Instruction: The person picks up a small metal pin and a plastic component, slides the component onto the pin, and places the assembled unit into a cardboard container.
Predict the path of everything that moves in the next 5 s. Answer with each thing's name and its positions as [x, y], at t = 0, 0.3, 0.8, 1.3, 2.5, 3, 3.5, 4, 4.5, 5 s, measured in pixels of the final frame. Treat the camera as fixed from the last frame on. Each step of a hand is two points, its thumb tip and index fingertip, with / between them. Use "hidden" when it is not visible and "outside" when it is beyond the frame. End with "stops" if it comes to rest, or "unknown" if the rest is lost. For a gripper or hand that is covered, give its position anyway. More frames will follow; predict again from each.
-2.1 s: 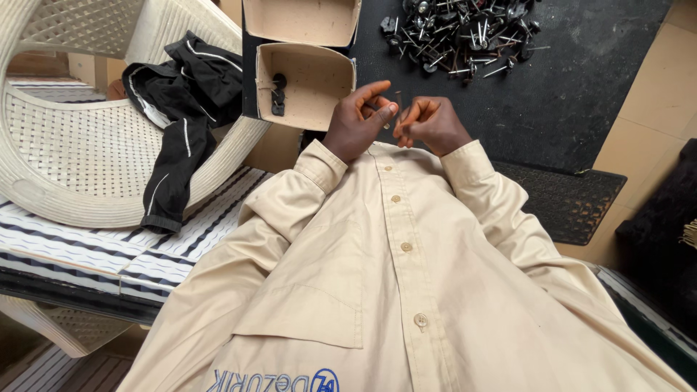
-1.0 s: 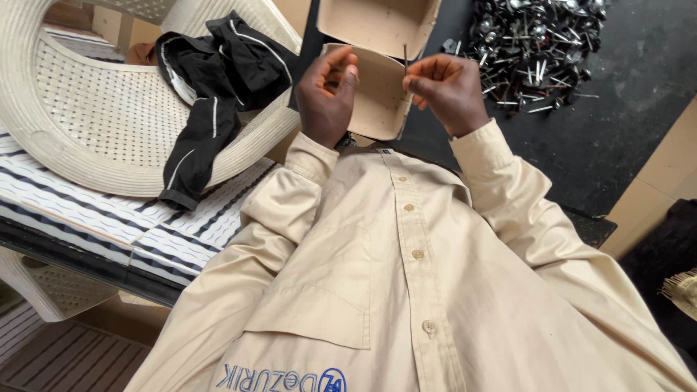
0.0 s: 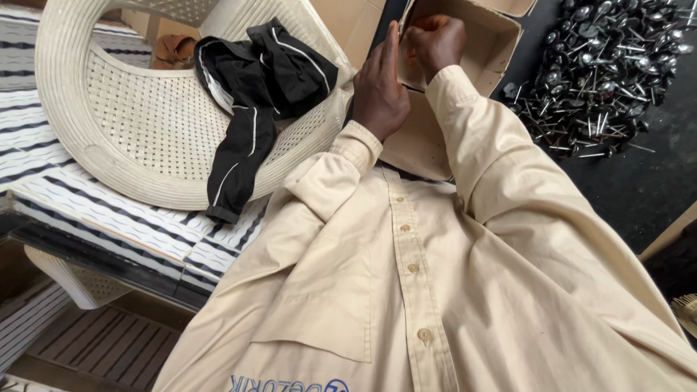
metal pin with black cap: hidden hidden hidden hidden [593, 154] [593, 157] [567, 178] [577, 191] [576, 190] [585, 188]
left hand: [393, 80]/[390, 23] [402, 86]/[390, 27] [446, 100]/[440, 57] [558, 168]/[549, 161] [585, 199]/[588, 176] [583, 202]/[585, 182] [580, 204]/[588, 179] [578, 196]/[579, 188] [573, 198]/[575, 187] [579, 200]/[580, 191]
right hand: [412, 28]/[414, 31] [414, 35]/[413, 32] [449, 44]/[447, 55] [549, 158]/[552, 168] [596, 163]/[604, 152] [595, 154]/[597, 156] [578, 176]/[571, 177] [592, 191]/[582, 183] [578, 199]/[577, 188] [595, 195]/[595, 181]

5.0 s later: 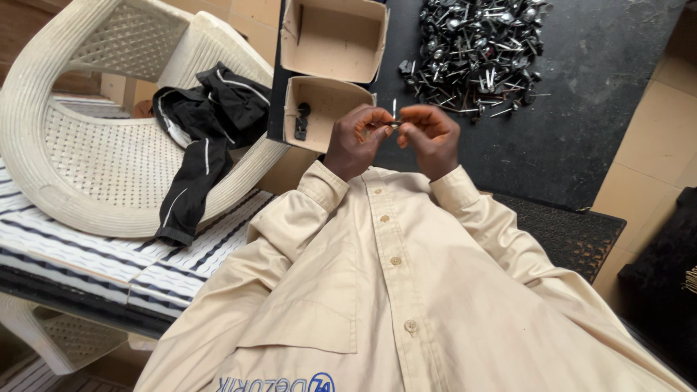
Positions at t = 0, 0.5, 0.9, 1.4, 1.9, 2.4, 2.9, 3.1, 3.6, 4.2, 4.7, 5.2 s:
metal pin with black cap: [394, 120] [349, 137] [316, 110] [292, 96] hidden hidden hidden hidden hidden hidden [300, 88] [300, 88]
left hand: [389, 131]/[388, 123] [340, 139]/[340, 128] [256, 123]/[252, 91] [274, 122]/[258, 78] [275, 125]/[259, 78] [275, 125]/[259, 79] [274, 126]/[257, 78] [276, 125]/[258, 79] [276, 124]/[253, 78] [308, 105]/[304, 76] [394, 119]/[391, 117] [412, 133]/[413, 122]
right hand: [404, 124]/[403, 113] [356, 132]/[353, 123] [314, 111]/[315, 106] [290, 94]/[293, 85] [289, 95]/[290, 86] [286, 97]/[291, 84] [292, 102]/[301, 89] [291, 107]/[298, 88] [293, 105]/[298, 89] [316, 102]/[322, 100] [418, 124]/[418, 123] [449, 114]/[455, 103]

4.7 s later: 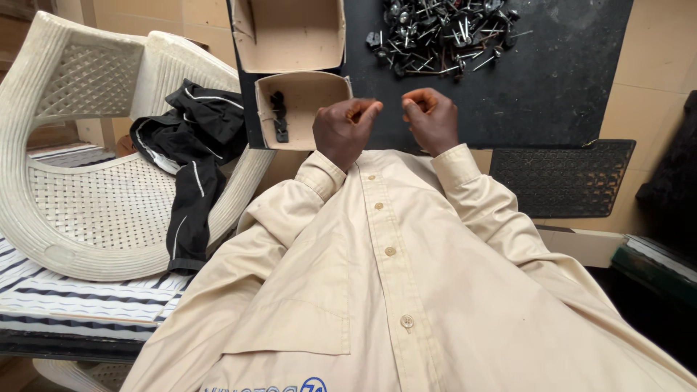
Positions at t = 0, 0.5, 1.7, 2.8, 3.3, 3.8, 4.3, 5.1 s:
thin rusty nail: hidden hidden [318, 49] hidden hidden hidden [285, 36] [285, 36]
left hand: [381, 102]/[377, 100] [401, 111]/[400, 99] [309, 79]/[304, 61] [253, 35]/outside [254, 35]/outside [247, 28]/outside [347, 97]/[339, 62] [423, 132]/[422, 102]
right hand: [404, 99]/[405, 98] [432, 80]/[436, 67] [322, 67]/[324, 69] outside/[269, 2] outside/[266, 5] [263, 28]/[279, 24] [374, 88]/[373, 100] [456, 78]/[460, 71]

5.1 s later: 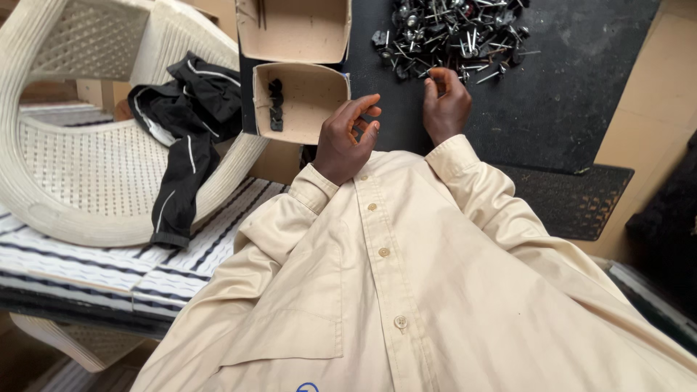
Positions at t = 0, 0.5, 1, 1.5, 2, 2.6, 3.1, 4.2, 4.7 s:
metal pin with black cap: [428, 74] [411, 101] [389, 115] [380, 112] [387, 96] [385, 102] [382, 100] [314, 103] [292, 76]
left hand: [376, 126]/[377, 96] [381, 130]/[382, 100] [382, 125]/[383, 117] [377, 121]/[380, 111] [384, 108]/[385, 97] [383, 115]/[382, 107] [381, 110]/[377, 102] [309, 98]/[318, 89] [258, 79]/[257, 69]
right hand: [428, 78]/[433, 71] [429, 98]/[424, 100] [402, 112]/[398, 98] [386, 120]/[385, 110] [393, 103]/[391, 92] [391, 112]/[389, 97] [388, 109]/[388, 98] [320, 101]/[320, 95] [302, 75]/[299, 68]

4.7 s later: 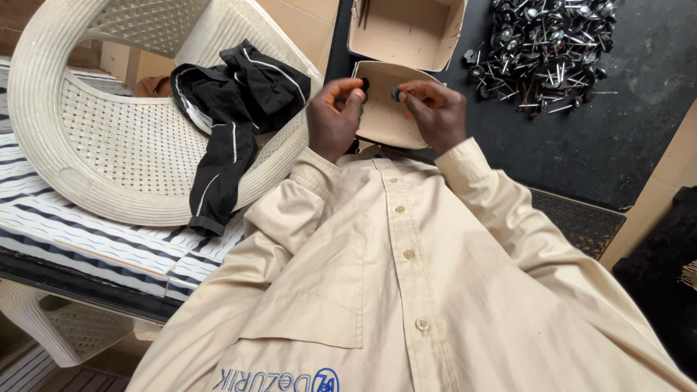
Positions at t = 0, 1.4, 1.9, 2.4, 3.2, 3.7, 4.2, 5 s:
metal pin with black cap: [396, 95] hidden hidden hidden [364, 75] stops
metal pin with black cap: hidden hidden hidden hidden [522, 102] [522, 102] [522, 102] [535, 110]
left hand: [362, 92]/[360, 82] [362, 111]/[352, 82] [362, 112]/[351, 81] [362, 111]/[348, 81] [378, 91]/[374, 88] [435, 113]/[418, 117] [503, 137]/[514, 119] [527, 150]/[534, 136]
right hand: [404, 95]/[402, 87] [370, 86]/[368, 75] [369, 87]/[368, 77] [374, 85]/[375, 77] [380, 79]/[381, 92] [440, 120]/[435, 119] [527, 126]/[538, 119] [545, 115]/[553, 111]

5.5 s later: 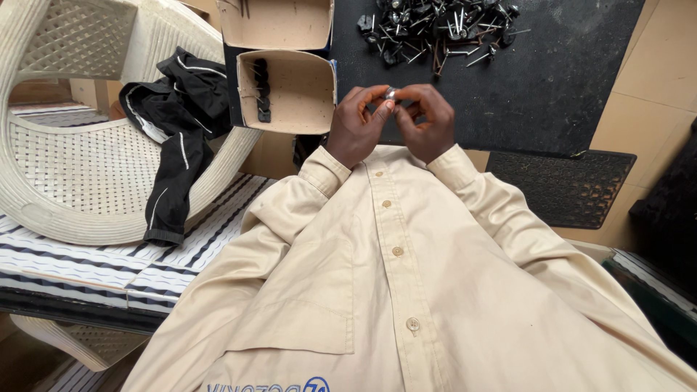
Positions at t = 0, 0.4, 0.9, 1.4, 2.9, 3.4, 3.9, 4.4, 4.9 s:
metal pin with black cap: [390, 96] [381, 101] [366, 102] [360, 103] [357, 109] [338, 107] [321, 106] [293, 110] [280, 114]
left hand: [390, 104]/[387, 89] [375, 109]/[378, 101] [358, 112]/[361, 102] [350, 113]/[353, 104] [333, 111]/[342, 98] [334, 113]/[339, 103] [299, 106]/[300, 91] [255, 120]/[240, 99] [264, 130]/[247, 102]
right hand: [397, 106]/[401, 94] [381, 109]/[384, 98] [368, 112]/[369, 99] [363, 113]/[363, 102] [360, 110]/[362, 103] [332, 119]/[333, 106] [322, 109]/[320, 102] [291, 108]/[289, 105] [285, 116]/[283, 108]

